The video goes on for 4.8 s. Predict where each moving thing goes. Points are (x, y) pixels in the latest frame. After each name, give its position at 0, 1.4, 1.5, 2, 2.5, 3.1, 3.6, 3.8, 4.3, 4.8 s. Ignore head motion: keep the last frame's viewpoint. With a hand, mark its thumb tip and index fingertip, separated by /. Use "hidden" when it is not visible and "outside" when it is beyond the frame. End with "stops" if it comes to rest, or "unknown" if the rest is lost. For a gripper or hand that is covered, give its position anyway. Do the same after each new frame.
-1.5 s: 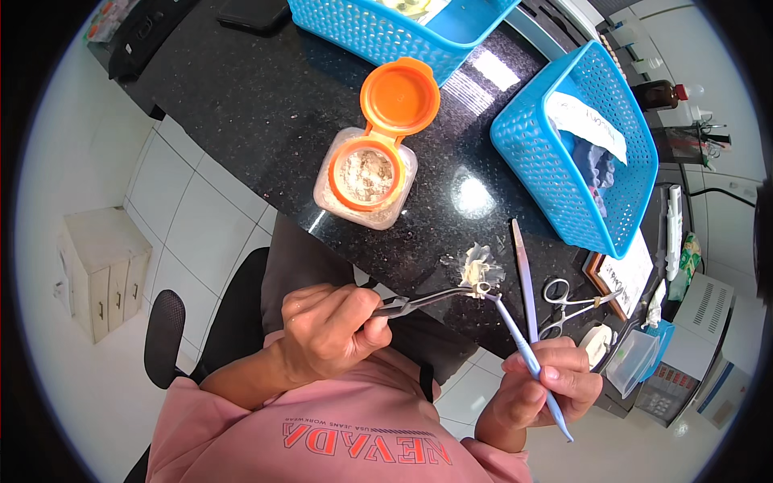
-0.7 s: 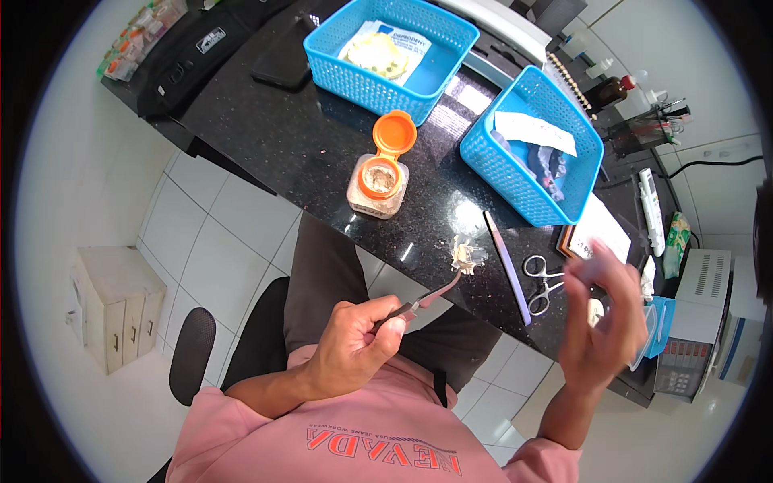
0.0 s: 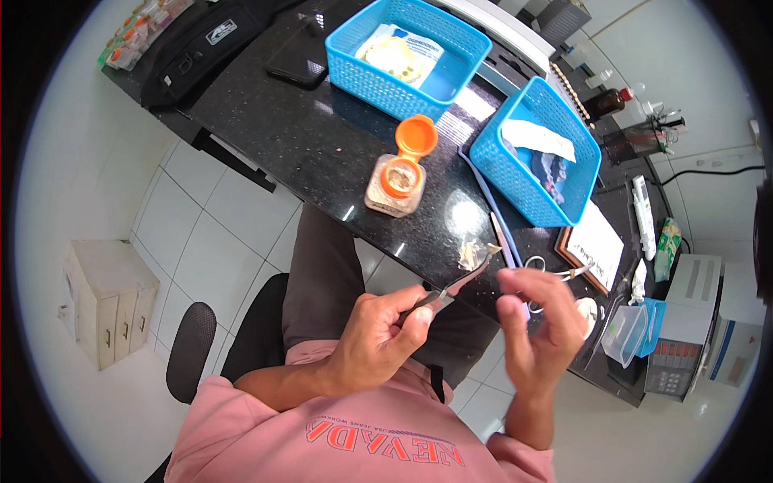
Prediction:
curved metal tweezers: (444, 293) (581, 363) (579, 363) (575, 365) (585, 366) (595, 363) (599, 360) (598, 360) (601, 359) (606, 355)
small dental crown: (494, 249) (580, 339) (576, 339) (569, 339) (572, 341) (578, 338) stops
left hand: (433, 311)/(415, 331) (552, 393)/(582, 359) (550, 392)/(581, 359) (547, 389)/(576, 363) (548, 396)/(581, 369) (552, 402)/(589, 367) (553, 398)/(591, 365) (553, 399)/(591, 364) (555, 401)/(595, 362) (558, 400)/(598, 359)
right hand: (498, 296)/(513, 276) (567, 374)/(570, 369) (566, 373)/(568, 369) (562, 380)/(564, 378) (576, 385)/(579, 383) (592, 383)/(596, 383) (598, 381)/(601, 381) (598, 381)/(602, 379) (599, 380)/(606, 378) (606, 376)/(613, 373)

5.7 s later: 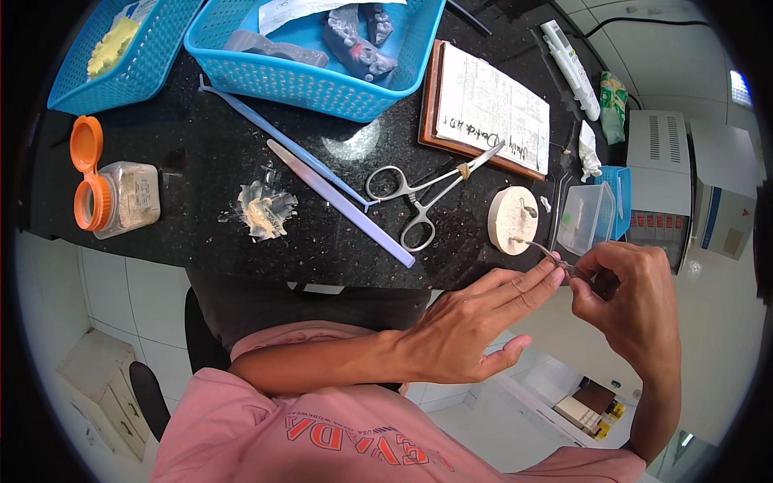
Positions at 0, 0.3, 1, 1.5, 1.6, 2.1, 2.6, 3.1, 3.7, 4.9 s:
curved metal tweezers: (571, 269) (570, 269) (537, 101) (525, 105) stops
ring-handled forceps with rubber band: (460, 174) (460, 174) (460, 174) (457, 172) (454, 171) (496, 173) (501, 300) (515, 309) (519, 296) (471, 337)
small dental crown: (531, 211) (531, 211) (531, 211) (531, 211) (531, 211) (531, 211) (531, 211) (531, 211) hidden (504, 360)
left hand: (522, 340)/(558, 269) (520, 340)/(559, 269) (469, 340)/(492, 322) (445, 199)/(455, 167) (452, 190)/(463, 159) (512, 189)/(516, 161) (533, 319)/(515, 294) (538, 290)/(523, 289) (510, 205)/(523, 198) (506, 375)/(495, 325)
right hand: (586, 287)/(593, 275) (584, 288)/(593, 274) (555, 121)/(560, 118) (579, 174)/(580, 178) (592, 193)/(591, 200) (499, 305)/(501, 290) (472, 359)/(457, 318) (492, 373)/(479, 331) (498, 343)/(487, 304) (436, 372)/(468, 336)

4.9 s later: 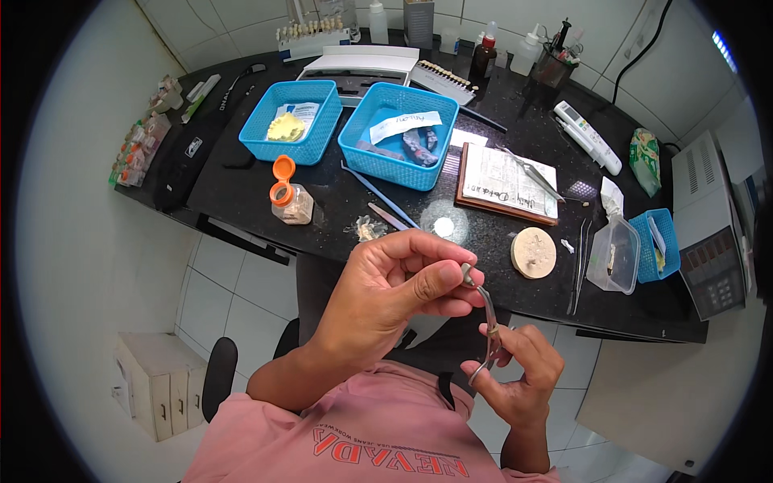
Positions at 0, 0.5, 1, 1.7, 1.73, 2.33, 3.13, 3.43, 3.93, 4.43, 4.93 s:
ring-handled forceps with rubber band: (493, 334) (484, 336) (486, 341) (454, 348) (454, 348) (455, 360) (446, 371) (446, 372) (459, 357) (459, 356) (450, 354)
small dental crown: (466, 274) (427, 277) (431, 291) (438, 277) (437, 276) (422, 279) (423, 290) (425, 292) (427, 269) (431, 268) (424, 268)
left hand: (452, 262)/(461, 255) (416, 267)/(431, 260) (422, 282)/(435, 270) (429, 281)/(437, 260) (429, 279)/(437, 259) (415, 277)/(422, 263) (415, 287)/(419, 272) (412, 292)/(416, 274) (420, 272)/(426, 251) (424, 271)/(430, 250) (414, 269)/(421, 251)
right hand: (463, 365)/(488, 328) (450, 368)/(470, 330) (452, 373)/(470, 333) (439, 414)/(405, 384) (444, 415)/(404, 387) (465, 425)/(407, 413) (431, 439)/(396, 412) (424, 439)/(394, 411) (473, 424)/(408, 416) (459, 423)/(405, 412) (445, 422)/(397, 408)

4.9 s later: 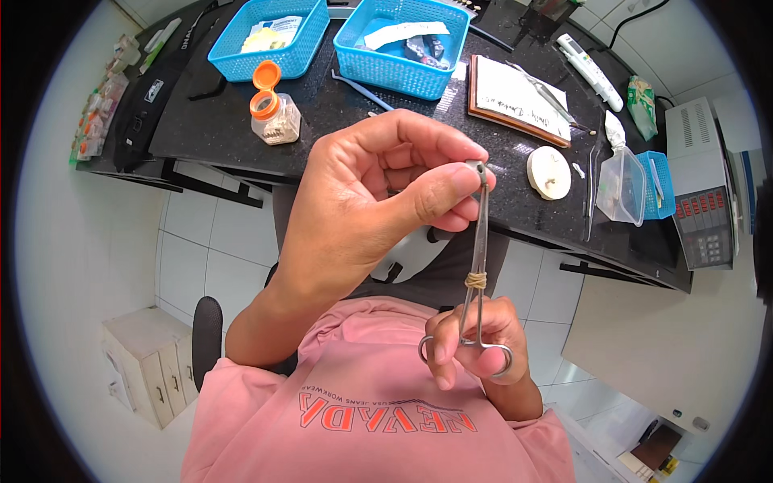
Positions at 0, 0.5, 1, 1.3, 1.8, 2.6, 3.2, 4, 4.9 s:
light blue dental applicator: (370, 95) (370, 95) (328, 87) (316, 76) (371, 144) (370, 141) (353, 143) (357, 141) (350, 143)
ring-handled forceps with rubber band: (476, 281) (413, 287) (354, 238) (348, 224) (359, 223) (374, 219) (377, 221) (378, 222) (317, 200)
small dental crown: (478, 168) (401, 195) (342, 167) (343, 173) (357, 171) (370, 169) (372, 169) (376, 170) (356, 157)
left hand: (467, 168)/(466, 150) (420, 269)/(433, 251) (356, 216)/(370, 205) (349, 210)/(365, 201) (358, 210)/(369, 202) (373, 209)/(380, 201) (376, 210)/(384, 204) (376, 213)/(383, 206) (317, 212)/(322, 169)
right hand: (504, 361)/(434, 352) (414, 367)/(389, 322) (417, 117)/(407, 105) (419, 109)/(406, 84) (444, 195)/(452, 178) (436, 197)/(446, 181) (424, 200)/(439, 187) (431, 196)/(448, 183) (422, 199)/(438, 183)

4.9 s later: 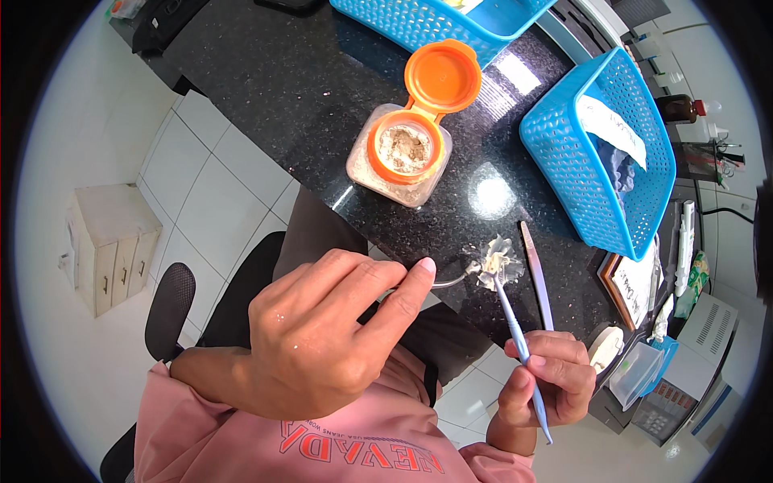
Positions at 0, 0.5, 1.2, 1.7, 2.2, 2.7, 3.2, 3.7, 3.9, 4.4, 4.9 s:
light blue dental applicator: (522, 350) (514, 352) (518, 347) (516, 352) (538, 348) (527, 345) (518, 347) (514, 353) stops
right hand: (510, 361)/(536, 359) (503, 365)/(531, 357) (507, 361)/(530, 355) (500, 355)/(527, 358) (526, 354)/(545, 351) (516, 349)/(537, 348) (507, 359)/(532, 355) stops

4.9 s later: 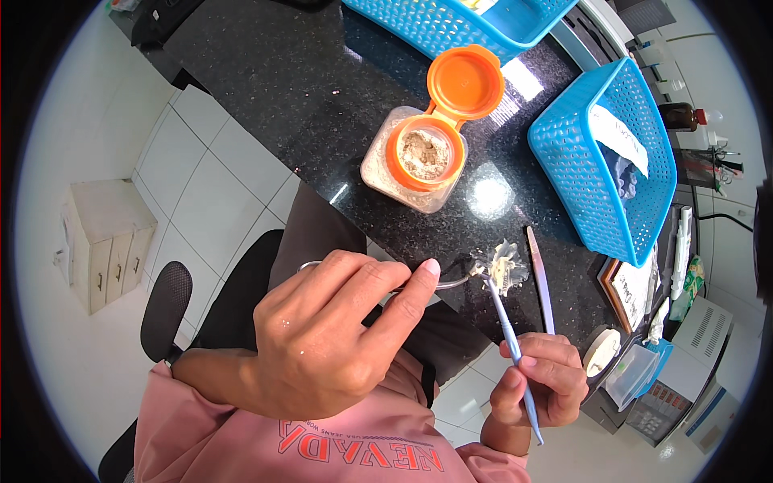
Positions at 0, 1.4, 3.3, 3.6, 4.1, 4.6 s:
light blue dental applicator: (516, 354) (532, 349) (512, 358) (512, 357) (532, 351) (537, 361)
ring-handled forceps with rubber band: (399, 289) (419, 348) (456, 363) (455, 363) (460, 370) (463, 371)
small dental crown: (477, 269) (455, 277) (462, 272) (462, 271) (453, 283) (481, 277)
left hand: (390, 296)/(430, 262) (432, 340)/(435, 322) (465, 344)/(461, 333) (465, 344)/(461, 332) (471, 350)/(475, 344) (481, 345)/(480, 344)
right hand: (508, 363)/(533, 358) (521, 349)/(541, 348) (494, 368)/(524, 365) (500, 370)/(527, 365) (521, 352)/(542, 350) (527, 371)/(549, 364)

